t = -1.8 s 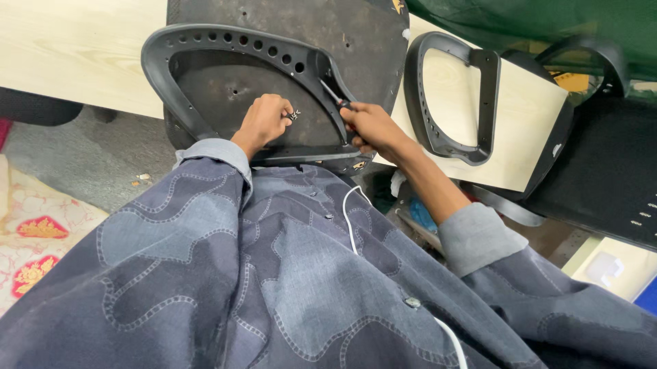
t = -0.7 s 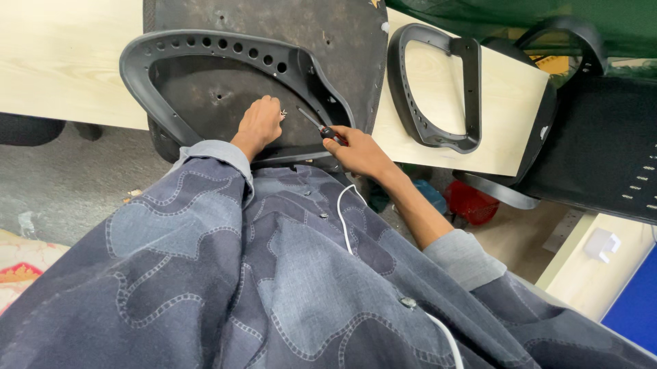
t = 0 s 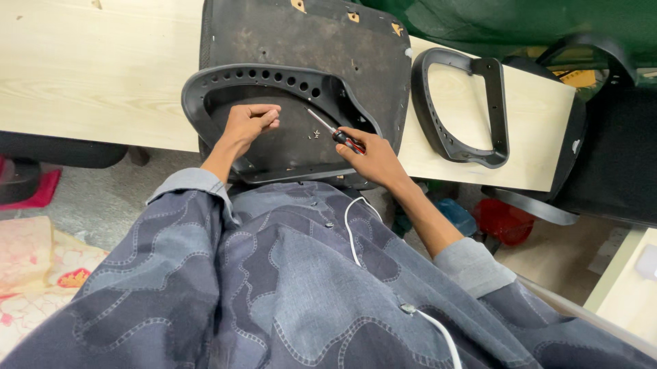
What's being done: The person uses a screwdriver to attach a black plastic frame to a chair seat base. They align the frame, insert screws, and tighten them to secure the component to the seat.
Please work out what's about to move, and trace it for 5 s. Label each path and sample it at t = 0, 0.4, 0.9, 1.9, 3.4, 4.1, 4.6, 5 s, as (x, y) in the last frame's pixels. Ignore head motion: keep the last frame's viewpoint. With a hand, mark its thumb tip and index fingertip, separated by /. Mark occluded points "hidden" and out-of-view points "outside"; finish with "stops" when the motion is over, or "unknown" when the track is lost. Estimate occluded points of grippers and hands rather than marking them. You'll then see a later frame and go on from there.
red and black screwdriver: (340, 136) (335, 138) (332, 138) (339, 140) (337, 138) (313, 120) (297, 106) (293, 103)
black plastic armrest frame: (281, 84) (281, 84) (281, 84) (281, 84) (281, 84) (281, 84) (287, 39) (287, 43)
small dark screw: (280, 109) (289, 115) (287, 107) (281, 111) (277, 112) (261, 87) (259, 63) (260, 56)
left hand: (275, 113)/(278, 109) (285, 118)/(285, 113) (277, 113)/(283, 106) (277, 110)/(283, 109) (273, 113)/(279, 108) (235, 70)/(247, 66) (199, 50)/(171, 35) (210, 69)/(205, 76)
right hand: (338, 148)/(341, 128) (333, 150)/(336, 131) (334, 152)/(332, 130) (348, 158)/(338, 130) (345, 155)/(335, 127) (325, 126)/(312, 121) (303, 111)/(294, 107) (299, 109)/(290, 103)

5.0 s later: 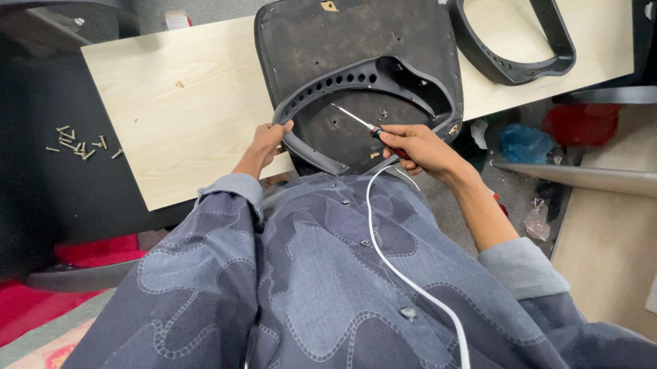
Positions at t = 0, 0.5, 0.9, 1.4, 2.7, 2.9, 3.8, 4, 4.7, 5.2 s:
red and black screwdriver: (376, 131) (378, 126) (372, 128) (338, 138) (335, 136) (335, 137) (332, 133) stops
small dark screw: (335, 105) (332, 107) (324, 116) (303, 137) stops
left hand: (291, 122)/(288, 128) (289, 128)/(291, 134) (293, 131)/(296, 135) (292, 128)/(303, 134) (299, 131)/(306, 141) (299, 132)/(307, 142) (298, 132)/(308, 141) (298, 132)/(307, 142) (298, 133)/(305, 144) (283, 128)/(305, 138)
right hand: (384, 136)/(372, 131) (387, 132)/(375, 126) (379, 132)/(370, 126) (342, 143)/(342, 135) (337, 137)/(339, 136) (333, 124)/(344, 143) (335, 123)/(341, 125) (334, 135)/(339, 123) (342, 135)/(340, 132) (331, 135)/(339, 143)

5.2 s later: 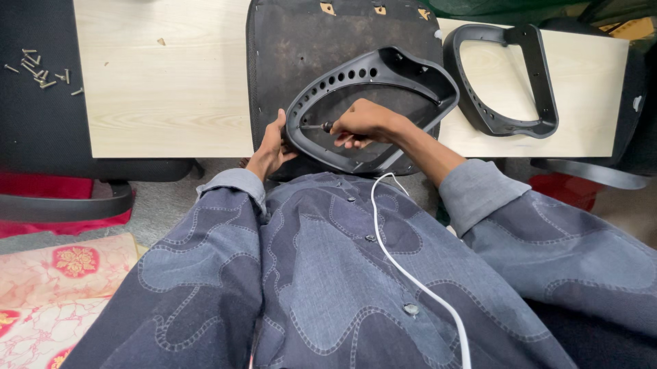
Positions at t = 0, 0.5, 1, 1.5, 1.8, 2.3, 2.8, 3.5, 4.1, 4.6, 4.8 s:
left hand: (279, 110)/(297, 126) (280, 110)/(297, 127) (279, 110)/(292, 127) (281, 108)/(299, 127) (282, 107)/(300, 126) (282, 107)/(299, 127) (283, 107)/(299, 125) (281, 110)/(298, 122) (288, 111)/(294, 124) (295, 129)/(295, 123) (300, 131)/(297, 125)
right hand: (332, 130)/(337, 139) (343, 130)/(330, 120) (334, 126)/(344, 119) (337, 130)/(331, 122) (332, 125)/(335, 121) (327, 123)/(330, 126) (345, 130)/(325, 116) (336, 131)/(319, 117) (326, 120)/(324, 121) (342, 123)/(328, 117) (340, 125)/(322, 115)

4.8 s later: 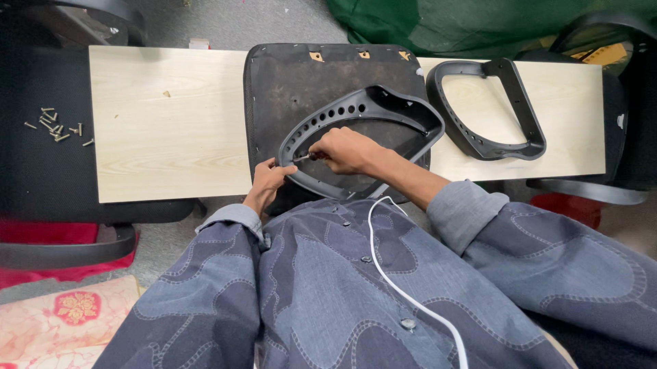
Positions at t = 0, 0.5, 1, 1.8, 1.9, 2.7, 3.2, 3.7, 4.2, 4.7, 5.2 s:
red and black screwdriver: (314, 156) (317, 155) (320, 153) (339, 161) (339, 162) (344, 167) (342, 167) (344, 163) (345, 164) (340, 163) (341, 160)
black plastic armrest frame: (352, 114) (352, 114) (353, 113) (338, 102) (341, 102) (344, 103) (345, 101) (349, 100) (350, 102) (352, 102) (353, 96)
left hand: (294, 169)/(292, 163) (295, 169)/(292, 163) (296, 166)/(292, 159) (289, 161)/(277, 151) (290, 163)/(277, 151) (291, 168)/(274, 151) (289, 168)/(269, 148) (290, 167)/(266, 144) (289, 167)/(264, 143) (288, 165)/(269, 144) (289, 163)/(269, 141)
right hand: (331, 161)/(313, 154) (322, 154)/(323, 157) (328, 158)/(317, 148) (350, 179)/(345, 155) (347, 177)/(338, 150) (352, 184)/(346, 154) (353, 171)/(345, 170) (354, 179)/(347, 153) (348, 178)/(347, 152) (350, 169)/(342, 166) (349, 174)/(349, 156)

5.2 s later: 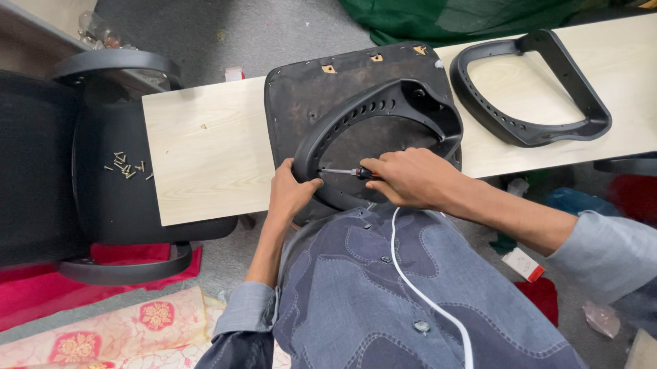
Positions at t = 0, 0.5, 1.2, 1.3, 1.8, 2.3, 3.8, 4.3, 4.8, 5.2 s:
red and black screwdriver: (363, 173) (361, 180) (361, 188) (360, 190) (362, 182) (357, 189) (356, 185) (362, 187) (365, 199) (362, 198)
right hand: (372, 187)/(372, 168) (361, 186)/(382, 199) (363, 179)/(360, 197) (361, 182)/(356, 201) (360, 190)/(379, 189) (352, 188)/(372, 205) (354, 183)/(356, 207) (351, 196)/(379, 204) (349, 183)/(359, 204) (345, 186)/(356, 203)

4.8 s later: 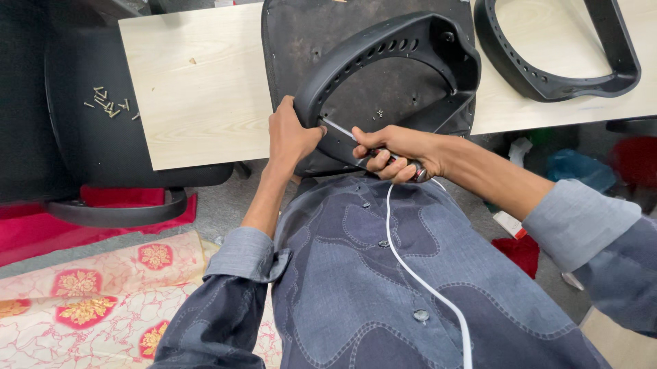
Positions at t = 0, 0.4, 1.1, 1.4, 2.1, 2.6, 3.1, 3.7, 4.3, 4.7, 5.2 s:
red and black screwdriver: (372, 149) (369, 147) (369, 131) (367, 134) (369, 146) (365, 132) (363, 134) (365, 139) (361, 136) (365, 144) (359, 137)
right hand: (356, 130)/(365, 154) (350, 134)/(361, 152) (361, 143)/(386, 140) (354, 140)/(385, 157) (356, 126)/(365, 150) (362, 147)/(377, 138) (356, 138)/(381, 160) (360, 126)/(361, 151) (351, 141)/(376, 150) (356, 130)/(368, 154) (353, 135)/(363, 157)

